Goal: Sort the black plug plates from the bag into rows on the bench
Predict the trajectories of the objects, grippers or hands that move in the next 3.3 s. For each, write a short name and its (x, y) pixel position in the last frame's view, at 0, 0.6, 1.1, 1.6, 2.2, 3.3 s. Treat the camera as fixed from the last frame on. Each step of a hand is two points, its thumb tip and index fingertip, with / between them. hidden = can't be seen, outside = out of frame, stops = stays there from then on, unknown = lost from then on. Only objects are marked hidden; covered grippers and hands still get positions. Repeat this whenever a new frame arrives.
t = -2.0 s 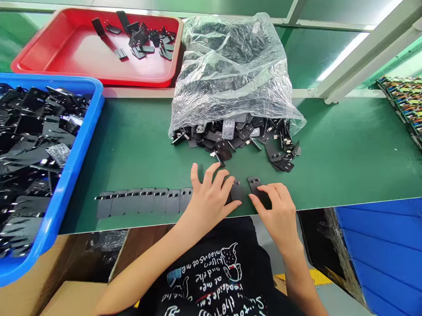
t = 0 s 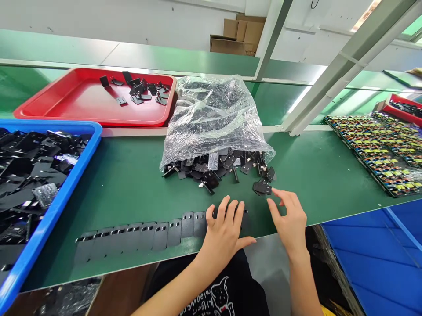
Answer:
black plug plate: (262, 188) (254, 216) (247, 203) hidden hidden hidden
black plug plate: hidden (261, 187) (265, 180) (259, 211) hidden hidden
black plug plate: hidden hidden hidden (269, 173) (285, 180) (280, 204)
left hand: (253, 235)/(241, 205) (249, 228)/(246, 206) (252, 225)/(252, 207) (250, 222)/(252, 210) (250, 217)/(251, 203) (276, 219)/(275, 199)
right hand: (269, 200)/(267, 191) (265, 209)/(266, 217) (266, 188)/(255, 183) (279, 221)/(260, 214) (296, 180)/(285, 176) (286, 214)/(276, 205)

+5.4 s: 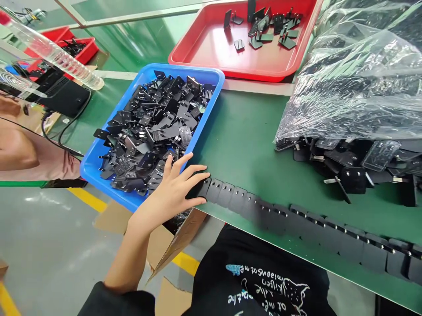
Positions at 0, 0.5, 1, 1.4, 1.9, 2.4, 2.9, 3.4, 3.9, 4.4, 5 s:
handful of black plug plates: (199, 187) (262, 274) (290, 278) (331, 282) (339, 297) (341, 292) (344, 286) (347, 289) (328, 293) (307, 284) (331, 260)
black plug plate: hidden hidden hidden hidden hidden hidden hidden (241, 196) (250, 243) hidden hidden
left hand: (203, 195)/(209, 177) (268, 310)/(272, 255) (215, 192)/(219, 175) (235, 240)/(250, 219) (247, 213)/(258, 184) (230, 205)/(234, 183) (313, 295)/(330, 244) (234, 205)/(240, 183) (245, 243)/(254, 224) (249, 253)/(257, 231) (244, 212)/(251, 191)

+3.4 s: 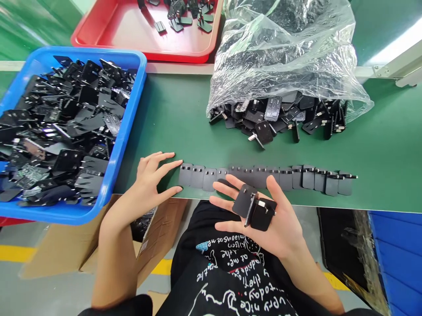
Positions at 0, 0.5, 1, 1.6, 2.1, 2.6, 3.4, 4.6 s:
handful of black plug plates: (255, 208) (247, 218) (229, 216) (246, 194) (258, 211) (291, 228) (273, 240) (235, 192)
black plug plate: (186, 176) (190, 208) hidden hidden hidden hidden hidden hidden
black plug plate: hidden hidden (194, 175) (196, 179) (193, 178) (277, 223) hidden hidden
black plug plate: hidden hidden hidden hidden hidden hidden (265, 257) (216, 202)
left hand: (179, 185)/(182, 165) (187, 211)/(189, 190) (190, 216)/(190, 194) (192, 189)/(194, 169) (196, 193)/(186, 165) (277, 256)/(278, 205) (262, 273)/(266, 241) (207, 217)/(202, 240)
right hand: (267, 174)/(231, 178) (257, 187)/(226, 191) (234, 199)/(215, 202) (259, 174)/(231, 172) (268, 182)/(240, 180) (307, 200)/(276, 191) (276, 208)/(255, 205) (240, 157)/(216, 159)

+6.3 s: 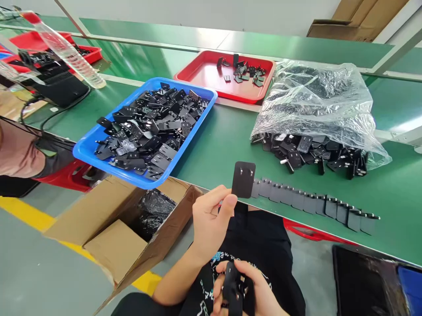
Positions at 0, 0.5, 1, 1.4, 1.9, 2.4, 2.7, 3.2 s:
handful of black plug plates: (236, 288) (238, 283) (274, 233) (272, 225) (252, 104) (240, 73) stops
black plug plate: (243, 179) (241, 190) hidden hidden hidden hidden hidden hidden
left hand: (234, 193)/(230, 216) (229, 209)/(225, 233) (259, 242)/(259, 259) (257, 227)/(252, 244) (216, 163)/(220, 172) (221, 172)/(225, 172) (230, 191)/(237, 168) (237, 188)/(242, 172)
right hand: (235, 258)/(216, 271) (234, 260)/(217, 275) (284, 210)/(265, 209) (283, 198)/(272, 200) (251, 61)/(240, 68) (271, 11)/(256, 28) (308, 176)/(299, 164) (351, 226)/(388, 201)

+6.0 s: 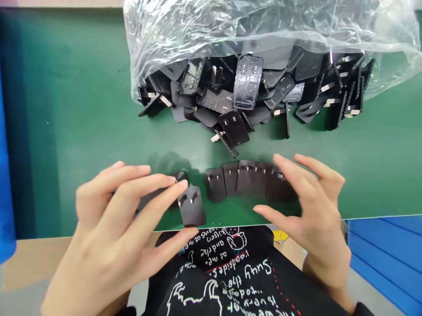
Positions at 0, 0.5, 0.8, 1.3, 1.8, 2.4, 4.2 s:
small stack of black plug plates: (192, 206) (200, 236) (203, 244) (215, 279) (165, 263) (15, 304) (28, 276)
left hand: (184, 218)/(192, 184) (194, 244)/(195, 218) (199, 251)/(197, 226) outside/(214, 233) (175, 235)/(171, 265) (49, 266)/(60, 276) (70, 257)/(57, 242)
right hand: (261, 199)/(280, 164) (263, 187)/(258, 179) (264, 220)/(263, 208) (229, 276)/(231, 278) (304, 214)/(311, 208) (216, 215)/(202, 201) unknown

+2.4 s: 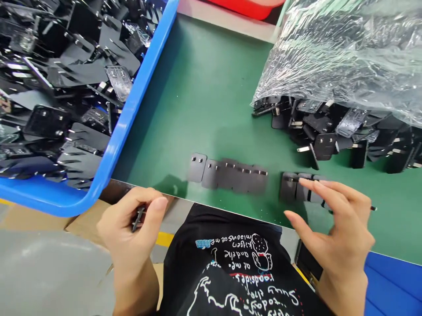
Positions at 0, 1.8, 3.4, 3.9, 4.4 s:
small stack of black plug plates: (138, 217) (150, 199) (264, 239) (255, 232) (266, 257)
left hand: (163, 197)/(163, 209) (178, 196)/(173, 181) (202, 189)/(205, 159) (205, 191)/(204, 167) (257, 282)/(253, 227)

